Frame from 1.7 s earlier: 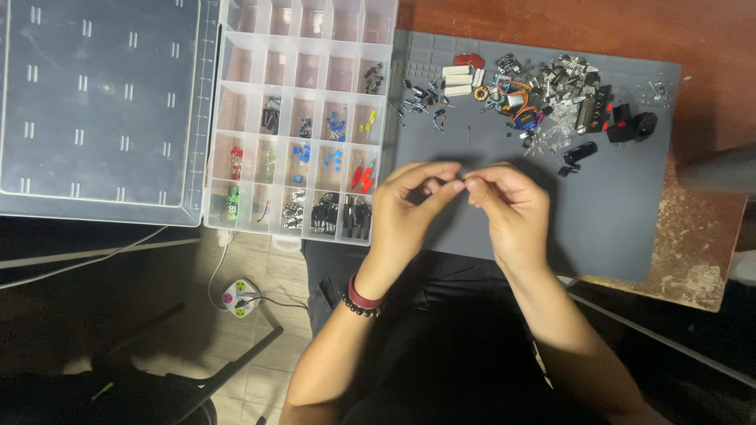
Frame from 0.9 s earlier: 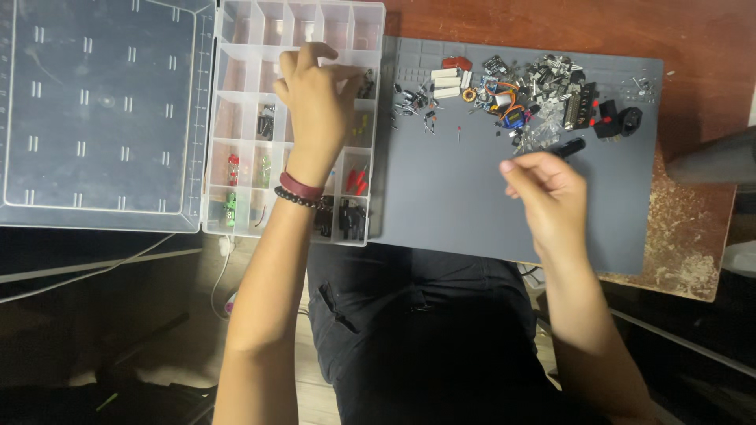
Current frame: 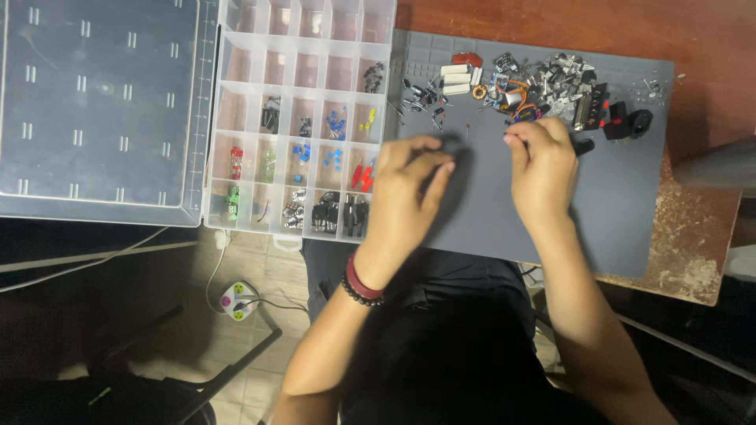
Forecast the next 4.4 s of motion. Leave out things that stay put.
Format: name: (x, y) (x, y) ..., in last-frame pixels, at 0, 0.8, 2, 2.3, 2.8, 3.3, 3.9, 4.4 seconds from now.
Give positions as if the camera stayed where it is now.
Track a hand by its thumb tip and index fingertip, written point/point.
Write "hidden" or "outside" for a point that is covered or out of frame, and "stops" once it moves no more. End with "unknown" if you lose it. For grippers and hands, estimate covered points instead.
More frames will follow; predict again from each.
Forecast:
small black transistor: (507, 133) (467, 173) (460, 172) (450, 174) (460, 174) (455, 175) (460, 175) (461, 172)
left hand: (450, 166)/(450, 160) (466, 177)/(464, 169) (459, 176)/(460, 169) (452, 175)/(455, 175) (462, 183)/(463, 173) (451, 175)/(457, 174) (459, 180)/(467, 169) (458, 176)/(457, 171)
right hand: (509, 137)/(512, 135) (472, 173)/(470, 167) (462, 177)/(465, 165) (455, 179)/(451, 173) (464, 177)/(461, 176) (458, 177)/(460, 168) (467, 174)/(467, 171) (467, 172)/(468, 171)

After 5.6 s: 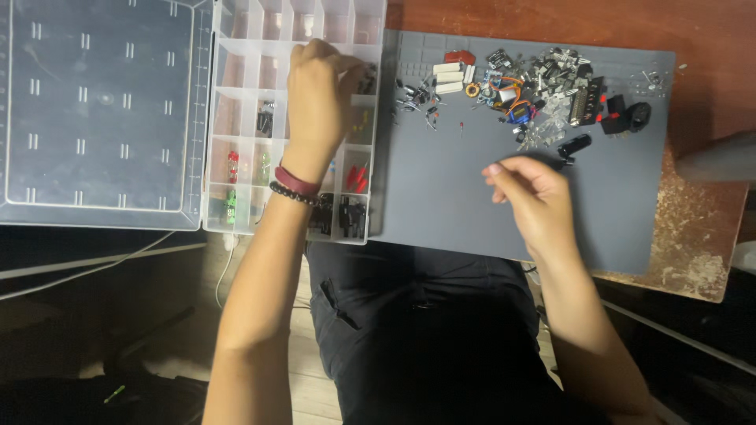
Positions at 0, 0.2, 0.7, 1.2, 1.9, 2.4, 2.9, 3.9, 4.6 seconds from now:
small black transistor: hidden hidden hidden (494, 131) (490, 134) (479, 145) stops
small black transistor: hidden hidden hidden hidden hidden (495, 135) (464, 160) (445, 170) (441, 167)
left hand: (351, 73)/(364, 72) (357, 75)/(361, 71) (395, 169)/(393, 167) (425, 182)/(425, 176) (443, 194)/(440, 190) (441, 189)/(441, 181) (460, 177)/(462, 160) (444, 177)/(438, 161) (440, 172)/(440, 167)
right hand: (493, 168)/(488, 171) (516, 152)/(517, 158) (503, 126)/(504, 119) (499, 134)/(499, 131) (495, 135)/(493, 130) (498, 140)/(495, 133) (461, 166)/(460, 164) (450, 170)/(451, 166) (447, 174)/(449, 160)

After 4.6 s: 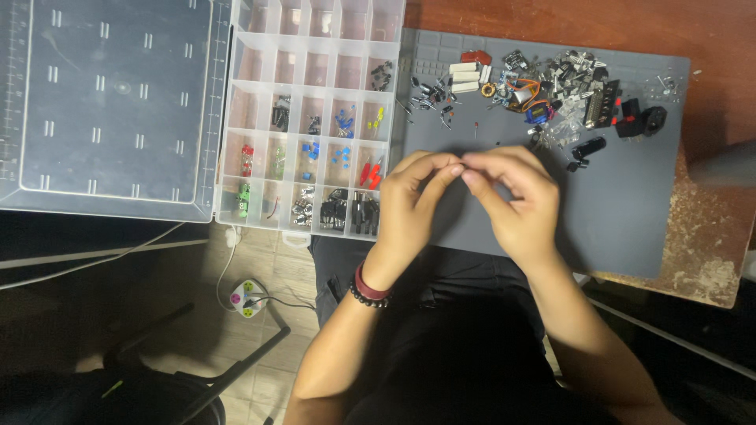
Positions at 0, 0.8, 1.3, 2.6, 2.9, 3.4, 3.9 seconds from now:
small black transistor: (497, 144) (497, 144) (497, 144) (471, 170) (464, 178) (455, 184) (470, 180)
small black transistor: (461, 163) (474, 164) (421, 111) hidden hidden hidden hidden
left hand: (461, 168)/(460, 163) (469, 174)/(472, 160) (422, 113)/(417, 118) (457, 189)/(458, 171) (460, 189)/(465, 179) (455, 186)/(458, 185) (461, 189)/(462, 172)
right hand: (467, 171)/(469, 156) (478, 168)/(470, 170) (499, 167)/(498, 166) (474, 173)/(473, 171) (464, 182)/(460, 180) (459, 188)/(460, 179) (476, 179)/(471, 179)

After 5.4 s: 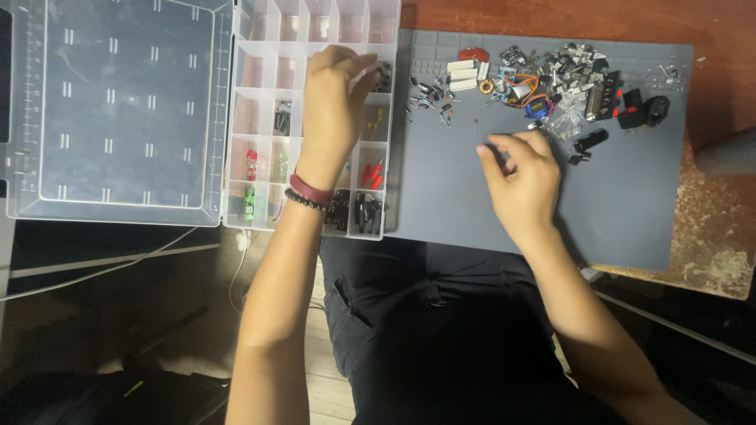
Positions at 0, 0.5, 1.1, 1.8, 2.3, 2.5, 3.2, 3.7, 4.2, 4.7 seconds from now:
small red LED: (475, 122) (473, 122) (449, 170) (437, 186) (437, 183) (443, 185) (454, 193) (456, 189) (449, 187) (459, 189)
left hand: (376, 74)/(375, 56) (402, 137)/(398, 127) (449, 177)/(452, 167) (441, 186)/(447, 181) (443, 183)/(450, 181) (451, 189)/(451, 181) (455, 194)/(459, 186) (453, 197)/(457, 194) (451, 193)/(455, 192) (460, 197)/(465, 182)
right hand: (485, 150)/(490, 141) (479, 133)/(481, 131) (460, 170)/(461, 172) (457, 184)/(455, 182) (454, 183)/(450, 182) (457, 180)/(457, 181) (465, 187)/(465, 189) (466, 196)/(462, 198) (459, 186)/(458, 185) (470, 191)/(460, 189)

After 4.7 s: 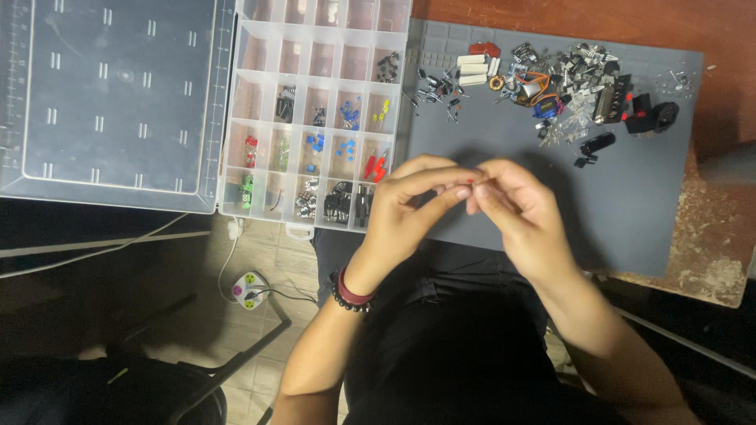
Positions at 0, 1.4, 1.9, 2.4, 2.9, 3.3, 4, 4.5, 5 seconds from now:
small red LED: (475, 184) (421, 165) (242, 136) hidden hidden hidden hidden hidden hidden
small black capacitor: hidden hidden hidden hidden (417, 115) (429, 134) (449, 147) (432, 154) (439, 159)
left hand: (471, 193)/(477, 178) (411, 165)/(420, 161) (236, 135)/(237, 135) (239, 156)/(237, 155) (301, 168)/(304, 163) (397, 154)/(398, 138) (444, 155)/(446, 151) (429, 156)/(430, 156) (428, 158)/(436, 157)
right hand: (478, 187)/(468, 185) (469, 192)/(462, 191) (519, 197)/(525, 199) (430, 134)/(432, 123) (421, 117)/(423, 121) (437, 132)/(436, 136) (459, 143)/(454, 156) (436, 159)/(437, 153) (450, 151)/(442, 167)

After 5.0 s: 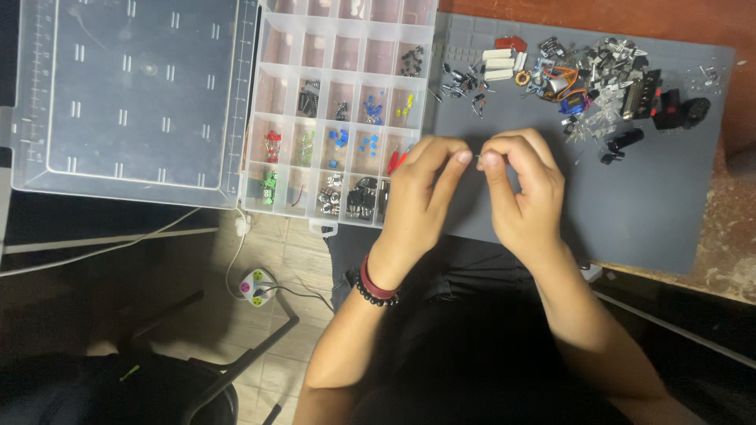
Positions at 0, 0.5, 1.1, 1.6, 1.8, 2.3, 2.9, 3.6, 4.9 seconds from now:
small black capacitor: (477, 155) (473, 157) (476, 157) (466, 157) (463, 153) (484, 146) (373, 98) hidden hidden
small black capacitor: hidden hidden hidden hidden hidden (478, 110) (478, 110) (483, 111) (480, 155)
left hand: (466, 154)/(472, 153) (466, 159)/(468, 152) (474, 161)/(472, 153) (465, 159)/(469, 158) (458, 155)/(461, 160) (477, 162)/(484, 151) (373, 105)/(378, 103) (355, 120)/(354, 110) (472, 159)/(468, 158)
right hand: (490, 146)/(479, 163) (478, 157)/(480, 157) (483, 154)/(478, 161) (473, 154)/(469, 179) (467, 155)/(467, 150) (486, 147)/(478, 151) (490, 159)/(490, 152) (478, 124)/(488, 113) (487, 151)/(483, 158)

